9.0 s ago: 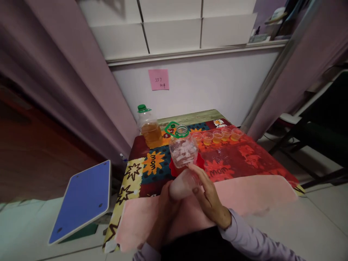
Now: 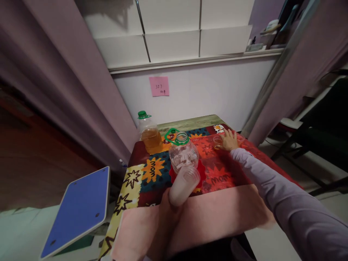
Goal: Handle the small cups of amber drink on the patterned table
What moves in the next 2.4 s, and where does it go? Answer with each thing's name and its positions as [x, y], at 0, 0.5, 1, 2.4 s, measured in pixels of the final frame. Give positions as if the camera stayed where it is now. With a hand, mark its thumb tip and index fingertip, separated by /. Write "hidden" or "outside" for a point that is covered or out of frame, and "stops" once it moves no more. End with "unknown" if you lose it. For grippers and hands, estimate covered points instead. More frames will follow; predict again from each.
small clear cup of amber drink: [217, 143] [214, 135] [197, 127] [189, 124]
right hand: [216, 146]/[220, 136] [206, 141]/[212, 130] [190, 136]/[195, 118] [196, 129]/[178, 114]

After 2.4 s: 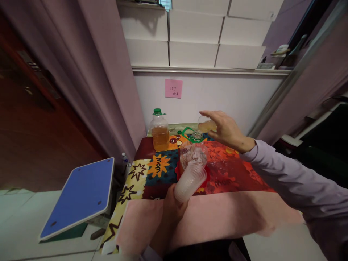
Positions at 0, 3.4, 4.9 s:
small clear cup of amber drink: hidden [213, 128] [205, 123]
right hand: [211, 130]/[198, 113] [209, 134]/[210, 118] [209, 131]/[198, 115]

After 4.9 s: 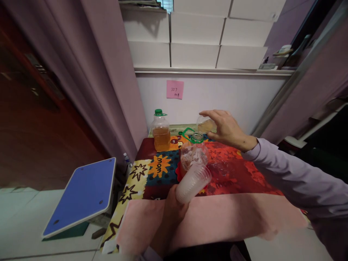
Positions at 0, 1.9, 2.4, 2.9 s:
small clear cup of amber drink: [206, 124] [207, 174] hidden hidden
left hand: [187, 201]/[181, 188] [193, 194]/[190, 185] unknown
right hand: [209, 131]/[198, 116] [209, 187]/[203, 163] [241, 145]/[256, 144] [238, 143]/[252, 146]

